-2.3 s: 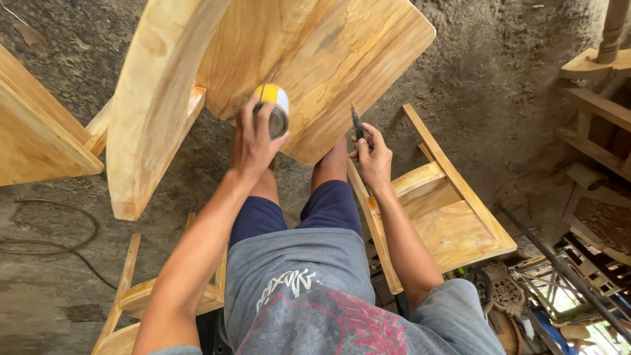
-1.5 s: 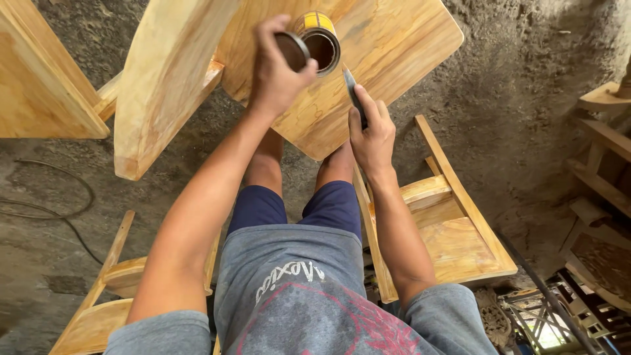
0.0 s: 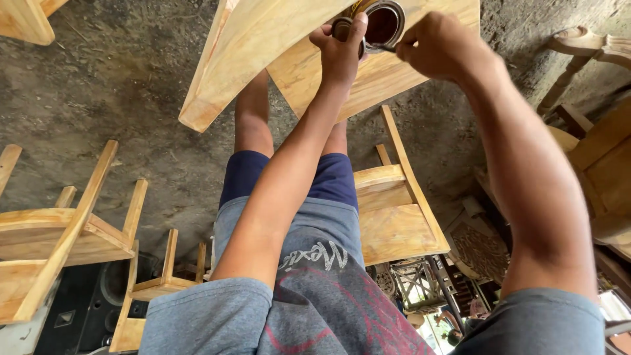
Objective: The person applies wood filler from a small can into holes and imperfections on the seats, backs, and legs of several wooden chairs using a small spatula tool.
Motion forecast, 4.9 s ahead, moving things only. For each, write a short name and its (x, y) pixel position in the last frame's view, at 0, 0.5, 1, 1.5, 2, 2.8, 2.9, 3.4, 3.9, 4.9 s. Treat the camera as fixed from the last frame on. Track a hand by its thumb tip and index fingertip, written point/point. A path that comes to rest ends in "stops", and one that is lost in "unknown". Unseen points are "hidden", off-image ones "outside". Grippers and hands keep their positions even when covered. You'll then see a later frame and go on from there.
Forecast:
yellow can of wood filler: (380, 22) (378, 28) (373, 32) (374, 39) (378, 34) (395, 15) (400, 12) (444, 31) outside hidden
round metal can lid: (344, 32) (346, 39) (342, 34) (341, 38) (342, 32) (394, 36) (400, 31) (424, 51) hidden hidden
small black-handled knife: (387, 47) (385, 63) (400, 67) (393, 50) (402, 58) (456, 80) (463, 81) (544, 39) outside (422, 67)
wooden chair: (360, 49) (360, 49) (360, 49) (360, 49) (360, 49) (360, 49) (360, 49) (360, 49) (371, 13) (319, 81)
left hand: (359, 22)/(335, 28) (356, 21)/(336, 27) (357, 22)/(333, 25) (358, 24)/(332, 20) (361, 21)/(334, 19) (401, 52)/(400, 2) (406, 47)/outside (428, 63)/(427, 11) outside unknown
right hand: (401, 50)/(402, 51) (391, 47)/(379, 52) (408, 85)/(410, 71) (402, 84)/(401, 62) (411, 78)/(416, 65) (459, 106)/(465, 89) (468, 100)/(473, 89) (544, 53)/(540, 49) outside (426, 81)/(420, 84)

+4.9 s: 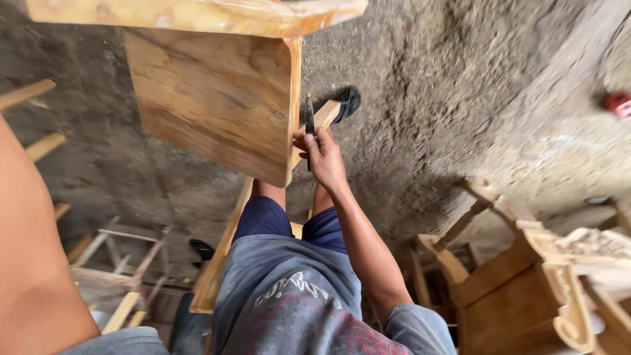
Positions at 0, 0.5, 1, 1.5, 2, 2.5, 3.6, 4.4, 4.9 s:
yellow can of wood filler: hidden hidden hidden (181, 173) (217, 183) (209, 185) (216, 187) stops
round metal can lid: hidden hidden hidden (178, 178) (213, 187) (200, 195) (209, 193) stops
small black-handled knife: (310, 123) (207, 59) (197, 66) (226, 64) (243, 84) (276, 145) (274, 151) (269, 148) (272, 159)
wooden chair: (222, 94) (140, 115) (168, 129) (219, 105) (215, 107) (215, 117) stops
right hand: (309, 136)/(305, 137) (182, 93)/(191, 33) (183, 96)/(190, 35) (215, 79)/(210, 43) (228, 86)/(235, 79) (279, 144)/(273, 145) (280, 149)/(271, 155) stops

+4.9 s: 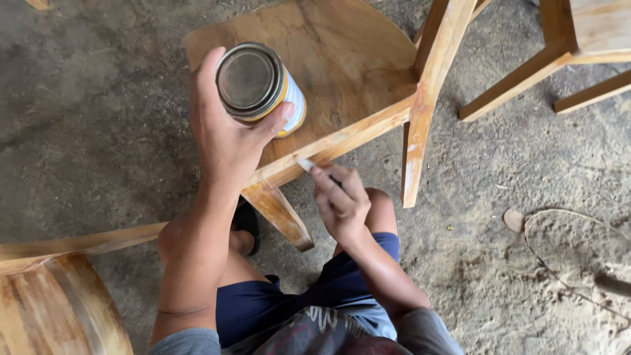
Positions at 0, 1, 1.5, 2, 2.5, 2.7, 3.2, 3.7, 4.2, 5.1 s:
yellow can of wood filler: (264, 91) (245, 90) (239, 88) (240, 92) (241, 95) (244, 94) (244, 100) stops
round metal can lid: (247, 80) (214, 76) (200, 78) (205, 84) (206, 89) (209, 89) (211, 94) (213, 93) hidden hidden
small black-handled knife: (317, 172) (282, 190) (277, 180) (267, 179) (259, 180) (246, 187) (248, 190) (268, 183) (260, 187) (273, 176)
left hand: (290, 106)/(217, 55) (252, 98)/(208, 57) (235, 97)/(208, 58) (238, 98)/(221, 71) (239, 100)/(230, 75) (240, 98)/(235, 76) (243, 104)/(234, 78) (243, 103)/(237, 78) (235, 102)/(240, 91) (231, 101)/(238, 89)
right hand: (331, 170)/(326, 162) (289, 199)/(278, 189) (282, 188)/(272, 178) (273, 192)/(258, 182) (265, 191)/(248, 184) (263, 197)/(248, 183) (276, 192)/(254, 183) (271, 187)/(259, 182) (271, 194)/(257, 184) (281, 188)/(271, 177)

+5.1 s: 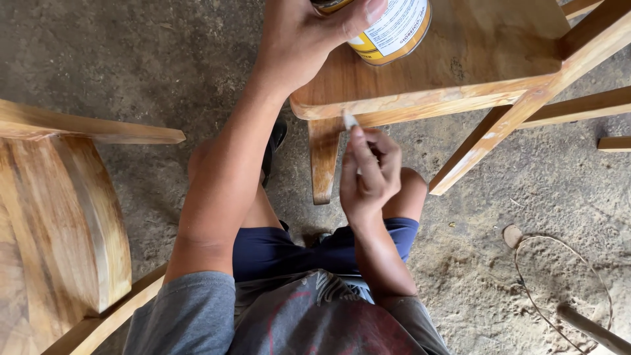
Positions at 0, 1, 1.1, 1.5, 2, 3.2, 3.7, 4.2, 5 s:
yellow can of wood filler: (383, 25) (380, 27) (381, 26) (384, 26) (377, 24) hidden hidden hidden outside
small black-handled knife: (355, 128) (360, 119) (329, 136) (380, 125) (395, 126) (349, 110) (397, 91) (329, 116) (459, 83)
left hand: (370, 19)/(373, 4) (366, 21)/(363, 3) (366, 21)/(362, 1) (373, 22)/outside (371, 25)/outside unknown
right hand: (355, 144)/(357, 129) (354, 142)/(354, 122) (347, 145)/(343, 126) (378, 143)/(385, 126) (383, 132)/(393, 121) (352, 125)/(360, 103) (380, 119)/(394, 100) (356, 127)/(360, 108) (443, 98)/(462, 85)

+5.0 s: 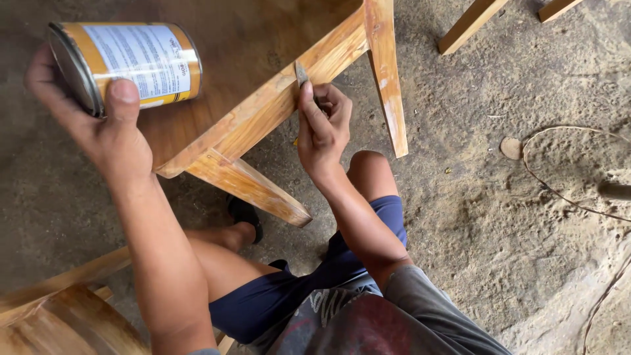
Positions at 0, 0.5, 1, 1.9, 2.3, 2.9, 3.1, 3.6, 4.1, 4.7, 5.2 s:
yellow can of wood filler: (130, 66) (132, 66) (142, 73) (168, 65) (138, 59) (148, 88) (170, 81) (190, 92) (146, 86) (153, 83) (141, 72)
round metal can lid: (73, 71) (79, 73) (110, 83) (97, 110) (132, 104) (135, 130) (143, 119) (158, 123) (149, 126) (137, 129) (129, 120)
small black-handled knife: (306, 84) (309, 96) (277, 77) (210, 50) (176, 42) (192, 55) (187, 29) (180, 90) (332, 61) (289, 139) (365, 78)
left hand: (129, 96)/(64, 55) (144, 104)/(59, 48) (182, 101)/(65, 50) (117, 108)/(73, 58) (199, 134)/(120, 37) (210, 130)/(123, 54) (214, 116)/(118, 51) (227, 132)/(139, 54) (202, 123)/(102, 50) (202, 116)/(127, 60) (191, 105)/(116, 43)
right hand: (306, 101)/(305, 86) (316, 111)/(311, 95) (269, 104)/(265, 56) (192, 110)/(170, 8) (143, 116)/(143, 13) (195, 126)/(194, 56) (217, 86)/(193, 37) (197, 79)/(201, 67) (355, 87)/(357, 66) (315, 124)/(322, 124) (363, 97)/(368, 84)

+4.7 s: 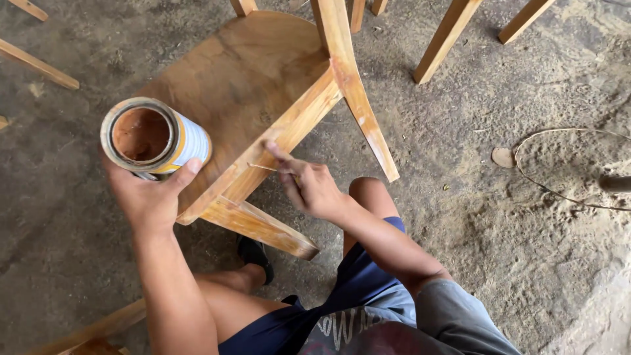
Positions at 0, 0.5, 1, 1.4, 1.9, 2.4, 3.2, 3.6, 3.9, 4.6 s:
yellow can of wood filler: (158, 138) (148, 130) (144, 127) (146, 126) (141, 127) (142, 126) (141, 126) (141, 123) (140, 125) (136, 125)
round metal can lid: (146, 176) (139, 168) (136, 163) (138, 164) (135, 166) (135, 165) (133, 165) (135, 162) (135, 165) (133, 166)
small black-handled knife: (274, 170) (332, 112) (323, 101) (310, 109) (305, 103) (297, 122) (320, 91) (305, 107) (297, 116) (294, 126)
left hand: (197, 159)/(137, 123) (188, 151)/(128, 112) (183, 147)/(122, 109) (184, 149)/(122, 110) (183, 153)/(119, 115) (182, 152)/(113, 115) (182, 152)/(114, 118) (182, 151)/(117, 116) (181, 150)/(119, 116) (178, 158)/(114, 122)
right hand: (295, 155)/(300, 154) (334, 127)/(335, 116) (326, 124)/(322, 105) (321, 127)/(313, 111) (303, 127)/(302, 115) (314, 137)/(307, 121) (324, 122)/(319, 102) (309, 137)/(303, 118) (309, 138)/(299, 118) (320, 140)/(306, 120)

